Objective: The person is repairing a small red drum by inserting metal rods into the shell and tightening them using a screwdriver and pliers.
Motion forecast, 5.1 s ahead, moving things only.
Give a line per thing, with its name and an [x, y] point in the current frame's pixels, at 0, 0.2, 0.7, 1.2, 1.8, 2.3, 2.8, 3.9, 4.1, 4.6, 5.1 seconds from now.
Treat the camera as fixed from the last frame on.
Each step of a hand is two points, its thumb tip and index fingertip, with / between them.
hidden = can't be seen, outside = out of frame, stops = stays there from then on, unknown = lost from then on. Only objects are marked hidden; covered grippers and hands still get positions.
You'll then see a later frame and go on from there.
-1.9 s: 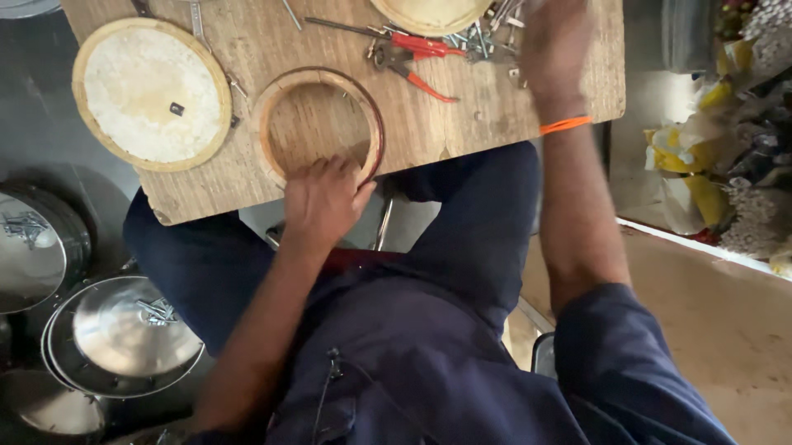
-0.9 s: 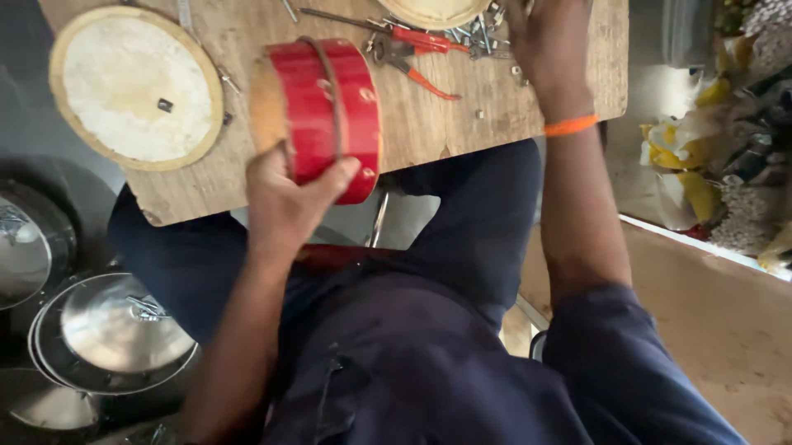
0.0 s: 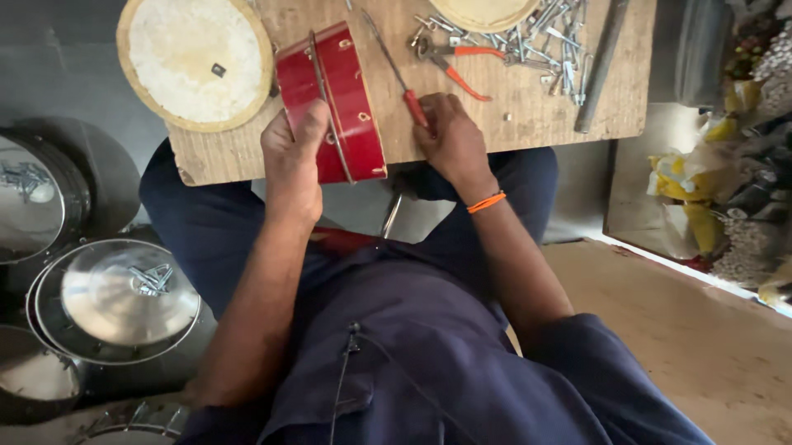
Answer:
red wooden drum shell: [329, 108] [331, 106] [327, 110] [322, 113] [343, 100] [341, 99] [347, 97] [349, 90] [348, 91] [352, 91] [354, 94]
red-handled screwdriver: [396, 70] [350, 79] stops
small metal lug bolt: hidden hidden hidden hidden [462, 28] [396, 106] [376, 103] [391, 103] [392, 103] [396, 102] [401, 109]
left hand: [316, 111]/[323, 98] [291, 108]/[302, 95] [312, 127]/[315, 105] [313, 135]/[318, 123] [339, 125]/[351, 120] [355, 94]/[370, 101] [369, 97]/[376, 125] [382, 101]/[385, 118] [383, 101]/[385, 120] [385, 101]/[385, 122] [389, 106]/[389, 106]
right hand: [417, 126]/[423, 103] [423, 119]/[433, 94] [446, 114]/[445, 102] [427, 43]/[433, 24] [449, 32]/[458, 18] [407, 110]/[406, 95] [397, 106]/[385, 97] [411, 112]/[409, 104] [406, 110]/[407, 100] [408, 107]/[415, 90] [404, 116]/[420, 102]

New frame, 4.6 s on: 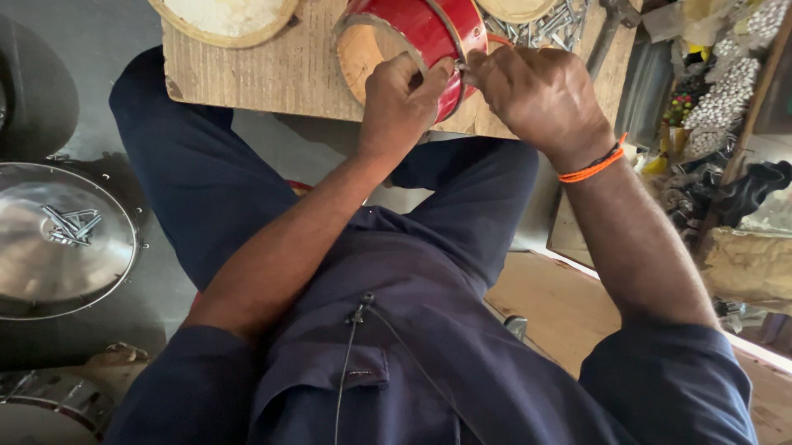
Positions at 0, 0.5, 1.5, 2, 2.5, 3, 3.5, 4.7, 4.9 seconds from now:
red wooden drum shell: [411, 49] [413, 52] [423, 46] [425, 49] [428, 48] stops
small metal lug bolt: [462, 67] [462, 75] [483, 73] [478, 74] [480, 74] [480, 77] [478, 77] [480, 76] [485, 76]
left hand: [447, 65]/[437, 88] [452, 69]/[447, 71] [462, 67]/[451, 71] [466, 68]/[458, 69] [470, 67]/[458, 68] [470, 71]/[463, 66] [465, 65]/[460, 65] [471, 66]/[457, 67] [473, 69]/[457, 71]
right hand: [472, 74]/[484, 58] [466, 83]/[481, 73] [482, 88]/[500, 70] [482, 68]/[499, 87] [491, 79]/[509, 82] [504, 94]/[500, 66] [483, 74]/[497, 94] [488, 81]/[511, 81] [487, 68]/[494, 97]

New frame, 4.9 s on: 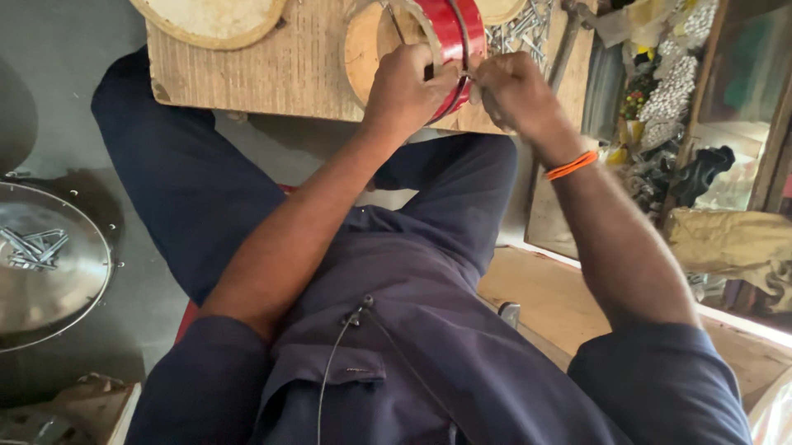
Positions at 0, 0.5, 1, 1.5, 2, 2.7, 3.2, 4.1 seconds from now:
red wooden drum shell: [415, 52] [420, 54] [419, 60] [413, 56] [417, 53] [425, 66] stops
small metal lug bolt: [468, 74] [466, 74] [465, 97] [458, 77] [468, 91] [475, 107] stops
left hand: [456, 68]/[440, 70] [459, 63]/[439, 71] [458, 87]/[429, 90] [458, 94]/[445, 62] [466, 101]/[443, 68] [467, 122]/[450, 93] [467, 128]/[452, 98] [464, 122]/[451, 98]
right hand: [470, 66]/[477, 94] [468, 80]/[490, 78] [467, 84]/[477, 103] [457, 84]/[482, 76] [474, 80]/[492, 96] [475, 113]/[496, 124] [475, 129]/[493, 119] [475, 121]/[496, 111]

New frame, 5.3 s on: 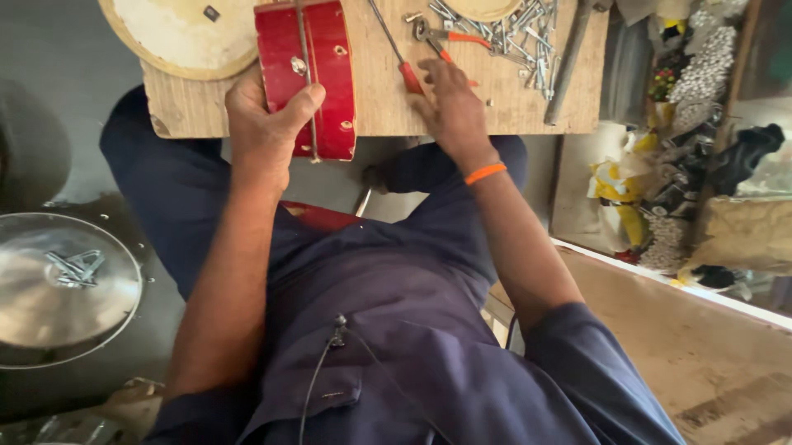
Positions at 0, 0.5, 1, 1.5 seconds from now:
red wooden drum shell: [307, 82] [312, 85] [338, 107] [352, 115]
red-handled screwdriver: [392, 43] [485, 46] [458, 61] [457, 60]
small metal lug bolt: [298, 66] [297, 54] [322, 93] [340, 103]
left hand: [316, 85]/[313, 67] [315, 108]/[309, 65] [333, 144]/[331, 89] [347, 154]/[344, 104]
right hand: [419, 100]/[428, 70] [508, 68]/[501, 60] [500, 72]/[498, 58] [499, 67]/[497, 53]

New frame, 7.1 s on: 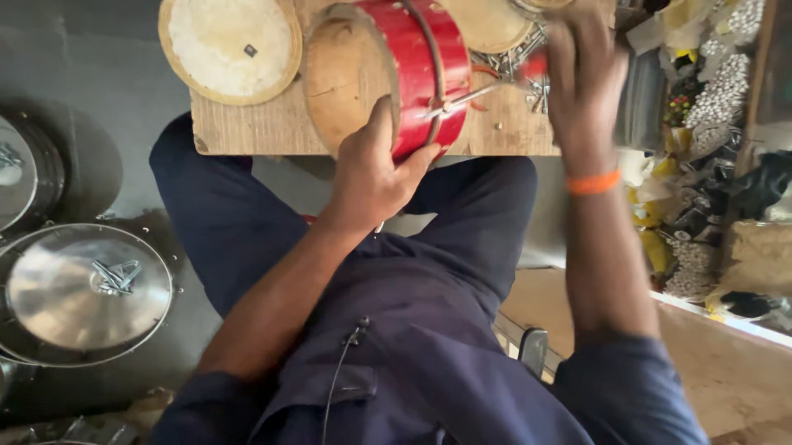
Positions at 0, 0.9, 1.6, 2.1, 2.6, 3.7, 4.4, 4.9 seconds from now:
red wooden drum shell: [386, 82] [386, 98] [376, 84] [396, 135] [447, 209] [447, 219] [405, 170] [405, 180]
red-handled screwdriver: [495, 85] [476, 50] [423, 159] [434, 141] [444, 123] [496, 167] [457, 152] [459, 161]
small metal lug bolt: [443, 109] [441, 128] [425, 89] [443, 130] [479, 193] [459, 192] [410, 128] [412, 149]
left hand: [435, 145]/[402, 111] [433, 168]/[403, 128] [421, 134]/[388, 97] [432, 175]/[407, 119] [449, 229]/[458, 181] [437, 225]/[441, 196] [411, 167]/[407, 145] [422, 195]/[418, 155]
right hand: [553, 43]/[553, 37] outside [418, 259]/[410, 231] unknown

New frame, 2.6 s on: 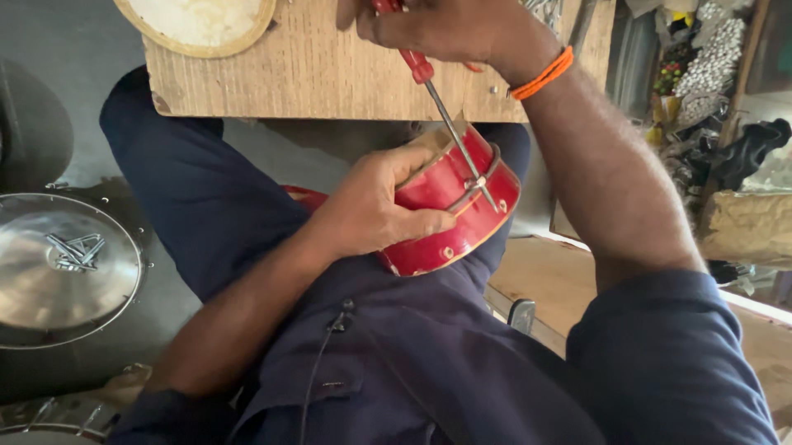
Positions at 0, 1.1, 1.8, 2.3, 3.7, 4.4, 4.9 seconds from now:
red wooden drum shell: [443, 200] [443, 212] [396, 157] [396, 168] [448, 198] [415, 160] [404, 166]
red-handled screwdriver: [439, 105] [493, 152] [451, 136] [453, 146] [467, 130] [431, 193] [455, 108]
small metal lug bolt: [478, 183] [456, 182] [401, 111] [404, 134] [479, 189] [443, 133] [425, 143]
left hand: [447, 223]/[455, 169] [433, 219]/[436, 186] [403, 154]/[397, 129] [415, 185]/[410, 140] [460, 233]/[456, 193] [441, 189]/[430, 147] [427, 197]/[416, 157]
right hand: [377, 26]/[363, 29] [503, 148]/[544, 120] [481, 165]/[493, 165] [486, 165]/[495, 155] [438, 46]/[434, 48] [425, 264]/[409, 247] [481, 42]/[480, 53]

